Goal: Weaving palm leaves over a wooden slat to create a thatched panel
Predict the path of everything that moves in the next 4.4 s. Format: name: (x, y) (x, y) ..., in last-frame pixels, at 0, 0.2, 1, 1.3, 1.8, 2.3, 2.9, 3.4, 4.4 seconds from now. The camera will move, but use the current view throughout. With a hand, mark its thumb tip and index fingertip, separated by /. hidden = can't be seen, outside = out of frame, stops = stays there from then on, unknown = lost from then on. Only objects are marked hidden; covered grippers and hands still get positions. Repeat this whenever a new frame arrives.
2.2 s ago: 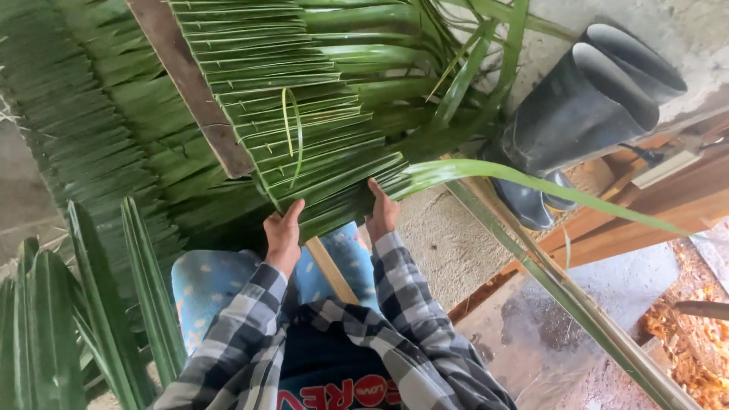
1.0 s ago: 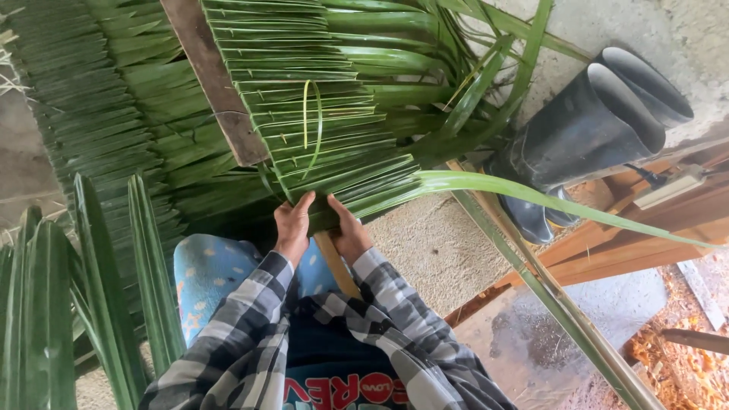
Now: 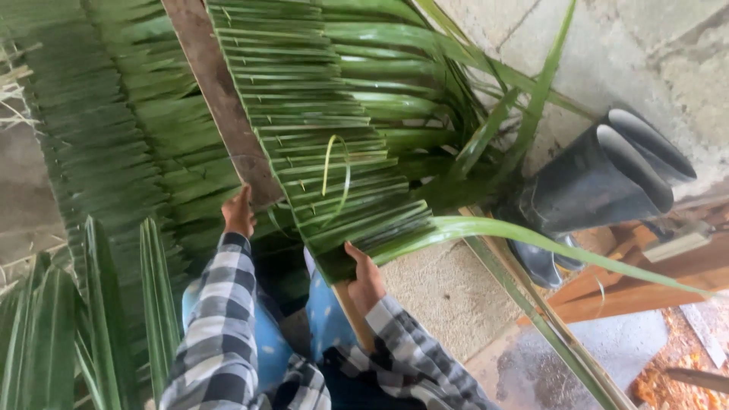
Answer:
thatched palm panel on wooden slat: (308, 137) (296, 123) (306, 131) (301, 113) (306, 114) (310, 137) stops
thin stitching strip: (344, 159) (344, 159) (344, 159) (344, 159) (333, 143) (347, 208) (360, 207) (363, 198) (348, 187)
left hand: (250, 182)/(248, 194) (255, 189)/(260, 195) (243, 197)/(248, 204) (316, 174)/(315, 169) (317, 161)/(313, 161) (325, 231)/(317, 228) (327, 231)/(320, 231) (325, 224)/(321, 227) (321, 223)/(315, 226)
right hand: (338, 237)/(346, 249) (350, 247)/(342, 250) (335, 223)/(333, 235) (328, 221)/(337, 235) (333, 221)/(344, 235) (334, 227)/(342, 239) (336, 230)/(343, 237) (337, 229)/(339, 235) (340, 226)/(337, 231)

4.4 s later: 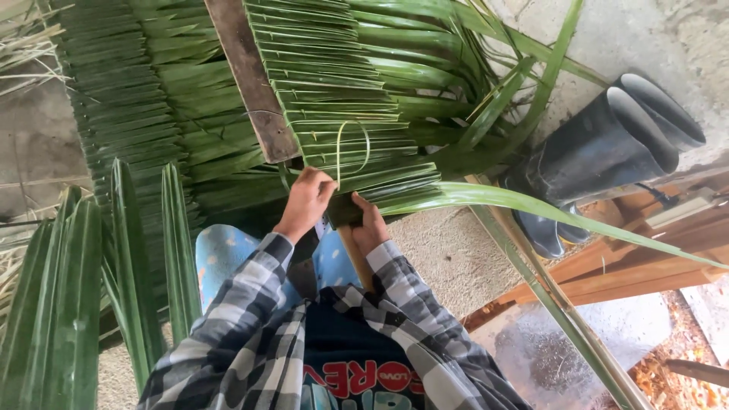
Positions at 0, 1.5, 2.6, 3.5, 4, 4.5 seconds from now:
thatched palm panel on wooden slat: (327, 97) (328, 99) (321, 88) (323, 96) (319, 92) (313, 93)
thin stitching strip: (360, 128) (355, 170) (351, 166) (351, 170) (346, 171) (338, 178)
left hand: (333, 181)/(328, 183) (331, 222)/(333, 221) (334, 227)/(334, 230) (331, 225)/(327, 228) (343, 193)/(339, 196) (362, 197)/(367, 200)
right hand: (351, 187)/(348, 194) (351, 189)/(356, 206) (345, 188)/(360, 206) (348, 192)/(358, 206) (345, 191)/(353, 206) (359, 227)/(352, 216)

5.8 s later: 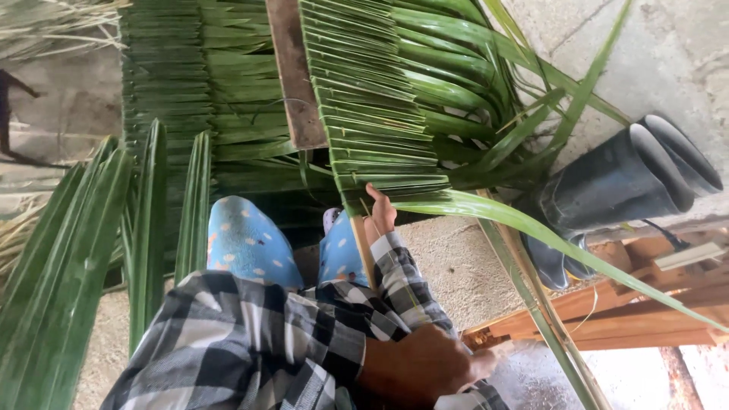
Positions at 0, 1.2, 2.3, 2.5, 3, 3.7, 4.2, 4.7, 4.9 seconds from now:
thatched palm panel on wooden slat: (362, 97) (391, 97) (391, 97) (391, 97) (391, 97) (367, 114) (367, 111) (366, 105) (363, 102)
thin stitching strip: (399, 268) (416, 160) (394, 164) (392, 149) (411, 145) (401, 163) (401, 156) stops
long folded palm leaf: (513, 216) (536, 226) (586, 190) (556, 175) (540, 181) (530, 183) (529, 183) (531, 179) (533, 176)
left hand: (480, 386)/(506, 360) (335, 154)/(334, 155) (314, 170)/(315, 179) (310, 173)/(310, 183) (344, 162)/(345, 156) (375, 187)/(366, 183) (376, 186)/(369, 184) stops
right hand: (366, 181)/(374, 195) (512, 218)/(496, 221) (565, 199)/(578, 198) (534, 185)/(545, 188) (440, 230)/(406, 238) (374, 211)/(375, 214) (388, 201)/(380, 207) (391, 191)/(385, 196) (390, 192)/(385, 195)

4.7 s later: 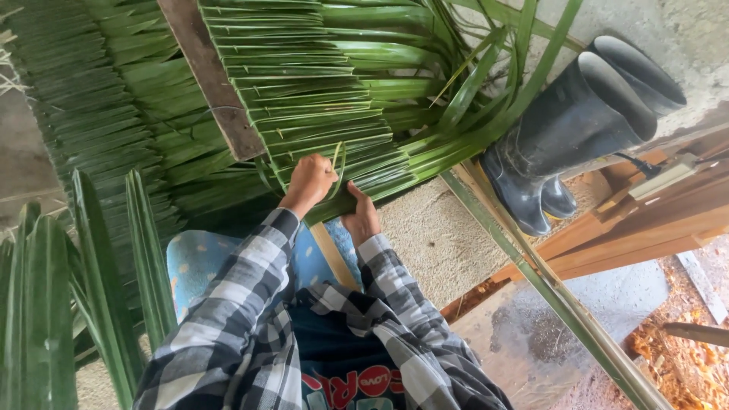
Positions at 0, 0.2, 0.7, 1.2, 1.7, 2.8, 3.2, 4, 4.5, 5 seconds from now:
thatched palm panel on wooden slat: (294, 97) (290, 94) (283, 91) (267, 90) (247, 96) (241, 78) (247, 69) (134, 128) (69, 164) outside
thin stitching strip: (341, 154) (342, 152) (347, 154) (334, 119) stops
long folded palm leaf: (490, 133) (491, 129) (491, 129) (311, 216) stops
loose palm leaf: (102, 285) (102, 285) (102, 285) (102, 285) (102, 285) (102, 285) (102, 285) (102, 285) outside outside
left hand: (338, 180)/(330, 177) (336, 179)/(329, 178) (336, 187)/(331, 178) (289, 185)/(289, 189) (303, 187)/(309, 198) (317, 159)/(322, 167) (296, 151)/(299, 157) outside (136, 361)/(120, 378) (49, 399)/(44, 395)
right hand: (350, 178)/(346, 183) (349, 178)/(346, 182) (351, 179)/(349, 184) (331, 226)/(307, 243) (327, 224)/(317, 245) (334, 199)/(330, 220) (311, 188)/(309, 208) (339, 183)/(323, 189) (342, 181)/(333, 186) (360, 183)/(357, 184)

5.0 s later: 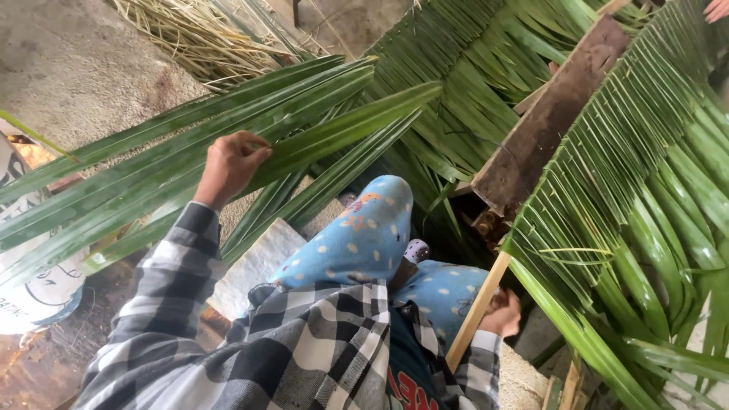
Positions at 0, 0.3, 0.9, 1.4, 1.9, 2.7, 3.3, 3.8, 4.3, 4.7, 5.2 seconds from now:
loose palm leaf: (273, 163) (331, 189) (222, 187) (222, 187) (222, 187) hidden hidden hidden hidden hidden hidden
loose palm leaf: (160, 165) (160, 165) (160, 165) (160, 165) (160, 165) (160, 165) (160, 165) (142, 179) (151, 168) (149, 166) (155, 168)
left hand: (266, 154)/(267, 149) (299, 193)/(298, 186) (199, 175)/(185, 162) (242, 178)/(223, 160) (226, 152)/(209, 130) (227, 155)/(215, 146) (236, 124)/(214, 105) (246, 130)/(219, 109) (222, 125)/(213, 108) (216, 102)/(220, 89) (239, 131)/(238, 116)
right hand: (516, 293)/(513, 291) (525, 278)/(515, 280) (470, 258)/(464, 251) (477, 255)/(471, 249) stops

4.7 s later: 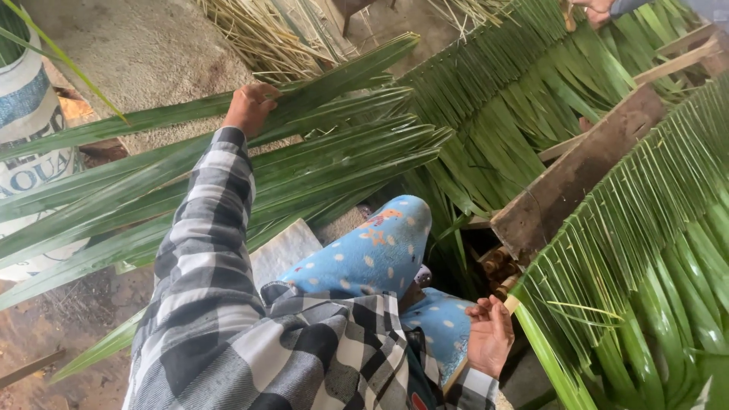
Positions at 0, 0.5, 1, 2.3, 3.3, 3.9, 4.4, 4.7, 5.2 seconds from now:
loose palm leaf: hidden hidden hidden (211, 149) (366, 260) (366, 275) (368, 272) stops
loose palm leaf: (177, 114) (177, 114) (177, 114) (177, 114) (177, 114) (177, 114) (177, 114) (199, 106) (205, 104)
left hand: (273, 104)/(280, 93) (287, 135)/(289, 121) (294, 151)/(289, 116) (296, 153)/(279, 127) (381, 270)/(406, 245) (297, 135)/(294, 124) (273, 124)/(263, 108) (281, 120)/(256, 107) (271, 103)/(271, 82)
right hand: (498, 307)/(492, 298) (497, 307)/(491, 298) (498, 306)/(493, 297) (498, 306)/(494, 296) (456, 304)/(444, 271) (451, 283)/(443, 260) (452, 282)/(443, 258) (453, 280)/(443, 258) (461, 280)/(444, 260)

